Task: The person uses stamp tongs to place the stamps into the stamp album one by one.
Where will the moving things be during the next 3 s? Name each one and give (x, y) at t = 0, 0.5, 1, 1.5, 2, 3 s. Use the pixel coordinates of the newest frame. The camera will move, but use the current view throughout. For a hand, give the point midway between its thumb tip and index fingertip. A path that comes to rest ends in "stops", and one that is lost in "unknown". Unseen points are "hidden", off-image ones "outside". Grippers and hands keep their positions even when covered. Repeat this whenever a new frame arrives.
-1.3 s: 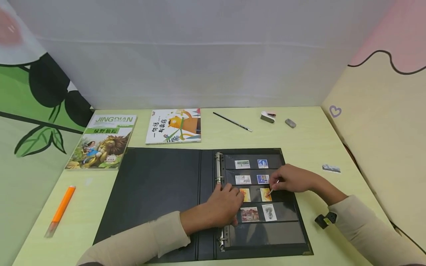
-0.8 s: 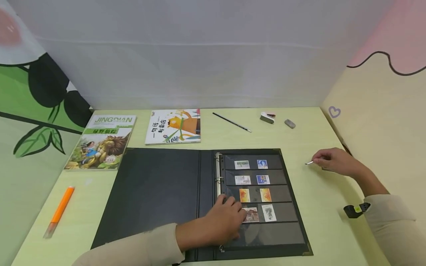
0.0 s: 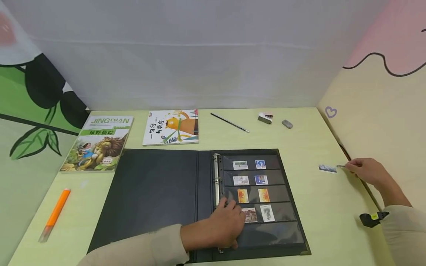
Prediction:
metal stamp tongs: (341, 166) (334, 171) (299, 175) (265, 202) (263, 224) (298, 157)
wide blue-grey stamp: (328, 168) (320, 172) (286, 179) (257, 214) (253, 237) (253, 239)
right hand: (338, 166) (328, 169) (294, 174) (259, 200) (256, 221) (292, 157)

